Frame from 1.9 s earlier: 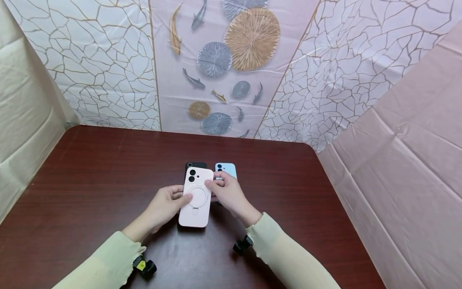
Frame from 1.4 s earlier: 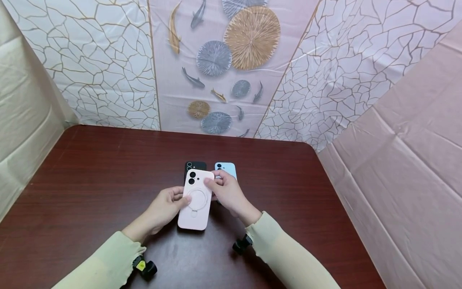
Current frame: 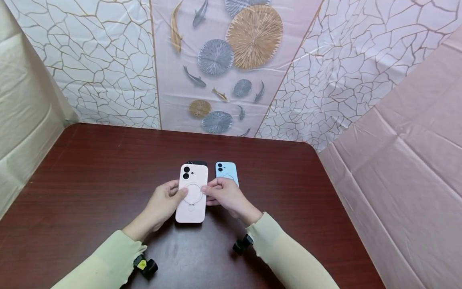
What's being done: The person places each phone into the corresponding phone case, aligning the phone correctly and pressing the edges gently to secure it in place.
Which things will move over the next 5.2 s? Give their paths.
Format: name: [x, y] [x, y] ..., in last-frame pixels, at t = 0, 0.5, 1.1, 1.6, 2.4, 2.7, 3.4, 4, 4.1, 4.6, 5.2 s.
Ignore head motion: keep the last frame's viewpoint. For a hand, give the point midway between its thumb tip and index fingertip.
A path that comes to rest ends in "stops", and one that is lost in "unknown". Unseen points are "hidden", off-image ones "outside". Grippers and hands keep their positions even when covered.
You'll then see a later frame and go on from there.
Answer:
phone in pink case: [192, 193] [195, 196] [192, 203] [191, 204] [192, 199] [191, 201] [191, 206] [189, 201] [190, 201] [197, 195] [200, 197]
left hand: [193, 185] [196, 188] [189, 174] [187, 176] [190, 181] [189, 183] [193, 187] [190, 182] [191, 182] [197, 188] [201, 193]
right hand: [208, 188] [206, 186] [203, 192] [202, 192] [204, 188] [204, 187] [208, 181] [207, 185] [208, 185] [214, 179] [217, 178]

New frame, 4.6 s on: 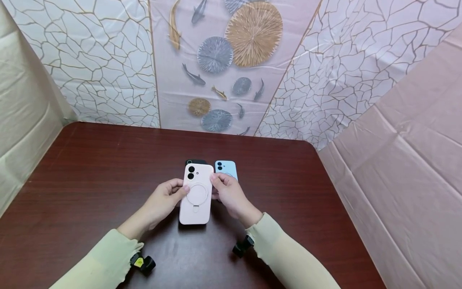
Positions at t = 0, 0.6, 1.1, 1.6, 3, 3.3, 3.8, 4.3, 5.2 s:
phone in pink case: [196, 194] [200, 196] [198, 191] [190, 178] [191, 174] [194, 175] [195, 176] [191, 178] [187, 177]
left hand: [196, 187] [200, 192] [198, 194] [191, 181] [192, 186] [195, 188] [194, 191] [190, 185] [186, 184]
right hand: [213, 178] [216, 177] [214, 174] [205, 184] [204, 187] [208, 181] [208, 181] [206, 182] [198, 190]

